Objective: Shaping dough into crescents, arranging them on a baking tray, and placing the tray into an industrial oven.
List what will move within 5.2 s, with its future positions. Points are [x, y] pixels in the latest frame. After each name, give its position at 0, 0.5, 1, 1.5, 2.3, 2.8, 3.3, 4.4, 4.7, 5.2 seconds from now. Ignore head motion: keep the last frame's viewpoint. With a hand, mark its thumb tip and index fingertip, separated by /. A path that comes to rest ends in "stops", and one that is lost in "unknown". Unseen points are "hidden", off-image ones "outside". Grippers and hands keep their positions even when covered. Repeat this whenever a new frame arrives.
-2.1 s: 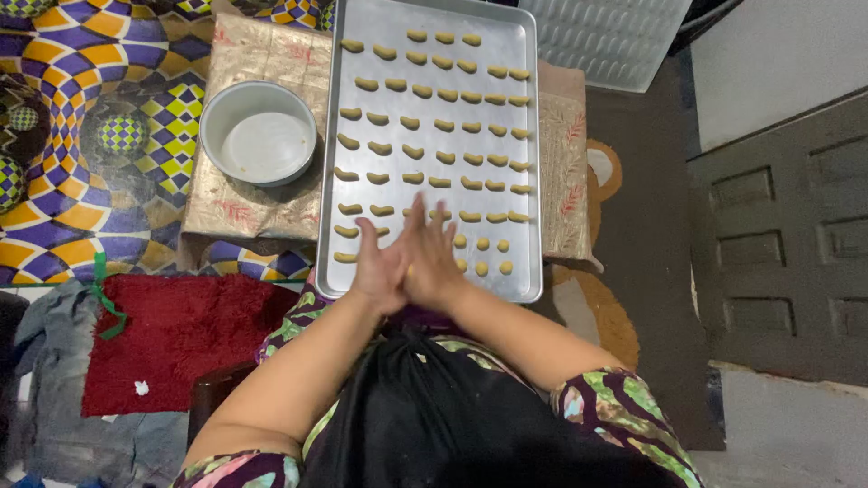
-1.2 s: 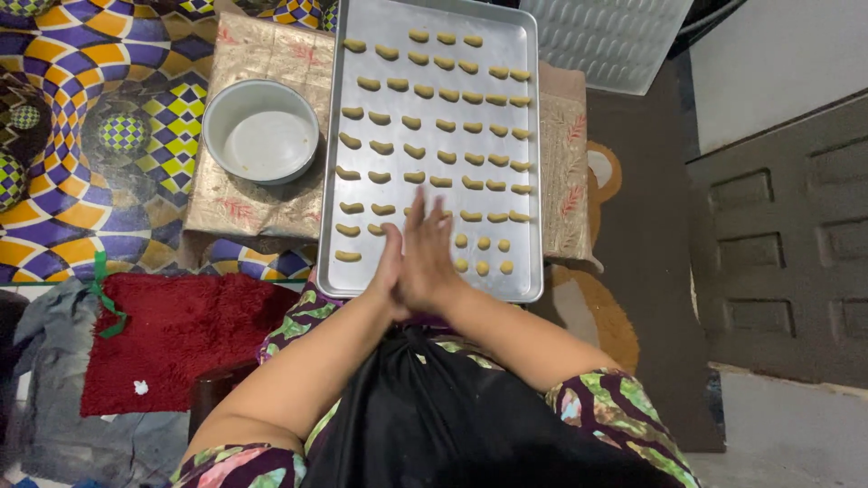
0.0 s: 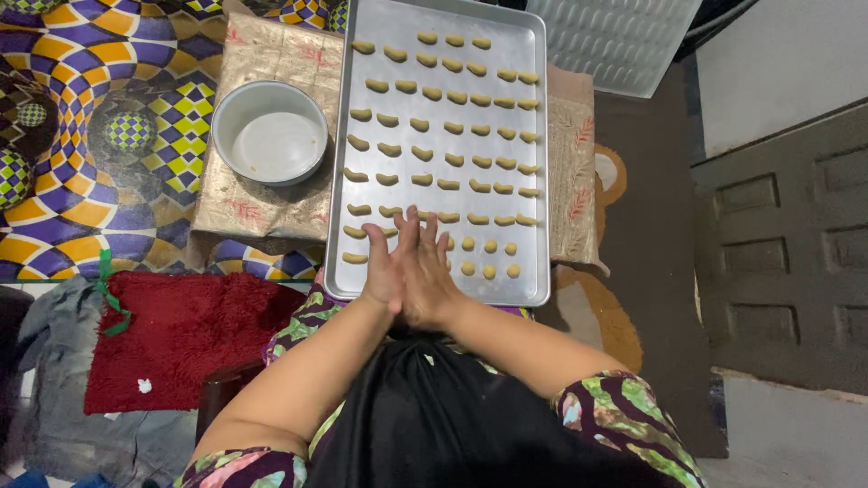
yellow dough piece: hidden hidden [406, 264] [393, 258] [364, 279] [403, 245] [397, 258] hidden hidden hidden
yellow dough piece: hidden hidden hidden hidden [420, 234] hidden hidden [390, 240] [364, 265] hidden
left hand: [365, 219]/[417, 202] [354, 230]/[408, 210] [346, 224]/[418, 215] [348, 218]/[376, 207] [344, 226]/[372, 223] [316, 210]/[348, 206] [320, 212]/[336, 211] [350, 216]/[375, 221] [335, 215]/[390, 221] [324, 219]/[376, 206]
right hand: [380, 312]/[412, 214] [408, 234]/[444, 181] [430, 266]/[426, 183] [392, 265]/[390, 253] [363, 285]/[355, 273] [405, 248]/[406, 241] [400, 261]/[400, 254] [389, 251]/[396, 227] [354, 243]/[353, 203] [321, 313]/[331, 224]

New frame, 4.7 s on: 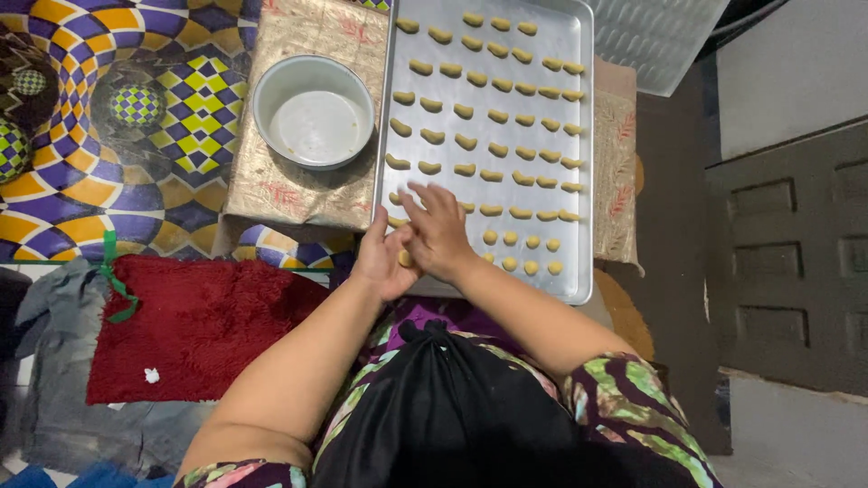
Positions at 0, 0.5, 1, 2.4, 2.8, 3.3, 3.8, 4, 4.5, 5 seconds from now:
yellow dough piece: [406, 258] hidden hidden hidden hidden hidden [408, 250] [413, 250] [425, 250] [435, 249]
left hand: [374, 206]/[427, 213] [366, 210]/[414, 198] [333, 199]/[394, 197] [338, 213]/[395, 193] [352, 215]/[409, 194] [358, 221]/[403, 200] [344, 212]/[418, 199] [349, 212]/[417, 203] [419, 222]/[410, 204] [398, 213]/[407, 215]
right hand: [399, 236]/[396, 194] [367, 306]/[379, 215] [374, 252]/[391, 195] [355, 295]/[384, 200] [381, 249]/[397, 197] [403, 224]/[441, 171] [427, 248]/[427, 184] [406, 267]/[412, 240] [413, 273]/[406, 271] [438, 257]/[436, 251]

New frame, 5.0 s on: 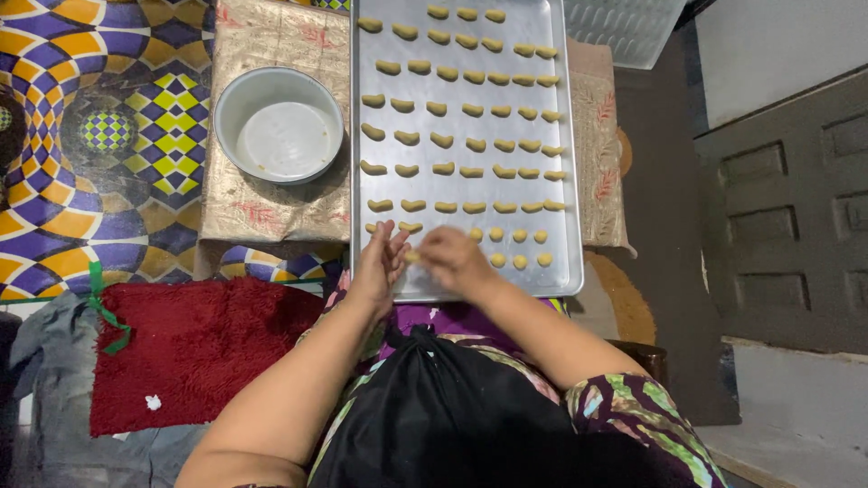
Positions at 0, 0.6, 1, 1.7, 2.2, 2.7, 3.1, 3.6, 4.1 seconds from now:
yellow dough piece: [412, 256] [442, 231] stops
yellow dough piece: [444, 255] [444, 255] [444, 256] [394, 269] hidden hidden hidden hidden hidden
left hand: [375, 220]/[388, 220] [375, 224]/[385, 227] [375, 225]/[387, 229] [377, 225]/[416, 232] [352, 219]/[408, 212] [330, 218]/[394, 209] [327, 220]/[397, 214] [344, 239]/[390, 217] [339, 227]/[386, 206]
right hand: [421, 261]/[418, 255] [444, 238]/[444, 230] [445, 243]/[455, 241] [391, 264]/[392, 249] [366, 289]/[370, 205] [357, 291]/[373, 215] [363, 279]/[385, 201] [379, 232]/[414, 177] [376, 254]/[402, 193]

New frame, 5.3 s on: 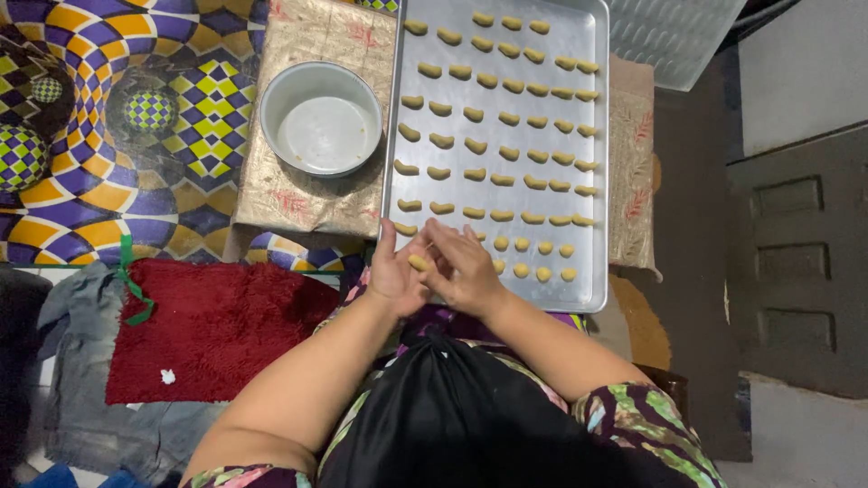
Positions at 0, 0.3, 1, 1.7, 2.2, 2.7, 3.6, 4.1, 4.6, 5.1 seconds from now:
yellow dough piece: [419, 262] [423, 265] [432, 279] [423, 274] [438, 287] [484, 262] stops
yellow dough piece: [500, 243] [500, 243] [500, 243] [500, 243] [500, 243] [500, 243] [503, 240] [465, 274] hidden hidden
left hand: [375, 218]/[437, 219] [377, 222]/[418, 220] [390, 219]/[419, 214] [399, 221]/[430, 221] [417, 227]/[438, 229] [413, 224]/[428, 231] [404, 222]/[419, 223] [444, 223]/[470, 227] [448, 201]/[501, 203] [477, 225]/[531, 244]
right hand: [416, 283]/[427, 226] [416, 278]/[421, 257] [429, 287]/[426, 266] [427, 284]/[424, 270] [426, 287]/[422, 284] [477, 270]/[478, 261] [501, 250]/[505, 235] [456, 281]/[461, 268] [477, 333]/[499, 217] [495, 267]/[532, 191]

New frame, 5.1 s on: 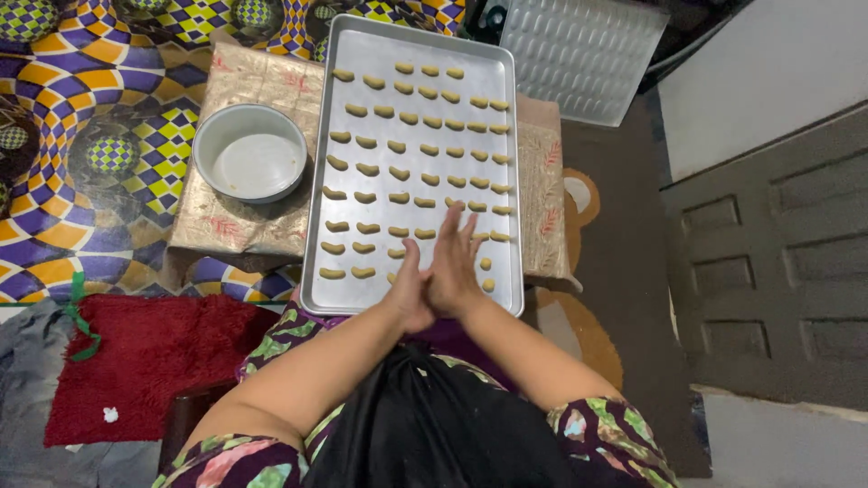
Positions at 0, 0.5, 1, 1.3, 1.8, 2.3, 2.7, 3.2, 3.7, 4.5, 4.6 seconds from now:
yellow dough piece: hidden hidden hidden hidden hidden hidden hidden [410, 274] [418, 281] [430, 291] [431, 304]
left hand: [398, 238]/[456, 255] [383, 225]/[437, 233] [365, 231]/[427, 229] [368, 225]/[422, 218] [375, 236]/[426, 224] [374, 227]/[424, 220] [376, 228]/[425, 219] [365, 230]/[420, 230] [418, 241]/[420, 228] [407, 267]/[395, 242] [401, 284]/[392, 260]
right hand: [412, 275]/[452, 206] [381, 335]/[401, 241] [411, 267]/[421, 233] [391, 296]/[416, 235] [406, 250]/[453, 202] [391, 326]/[415, 235] [397, 279]/[415, 227] [421, 280]/[427, 262] [412, 279]/[413, 281] [436, 296]/[435, 286] [435, 308]/[435, 299]

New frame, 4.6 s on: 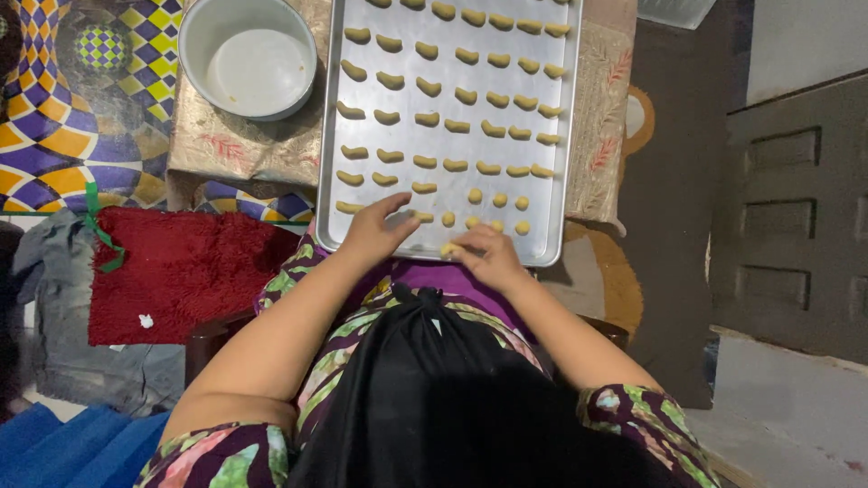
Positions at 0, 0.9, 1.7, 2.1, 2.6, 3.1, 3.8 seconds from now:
yellow dough piece: [449, 249] [450, 199] [450, 198] [449, 197] [455, 192] [462, 192] hidden
left hand: [418, 225]/[408, 196] [409, 236]/[402, 220] [403, 232]/[396, 217] [401, 233]/[395, 218] [401, 232]/[395, 218] [393, 213]/[386, 203] [431, 162]/[465, 168]
right hand: [453, 252]/[454, 243] [453, 204]/[456, 193] [463, 201]/[455, 195] [456, 211]/[450, 209] [458, 198]/[464, 193] [436, 234]/[449, 219] [409, 246]/[447, 157]

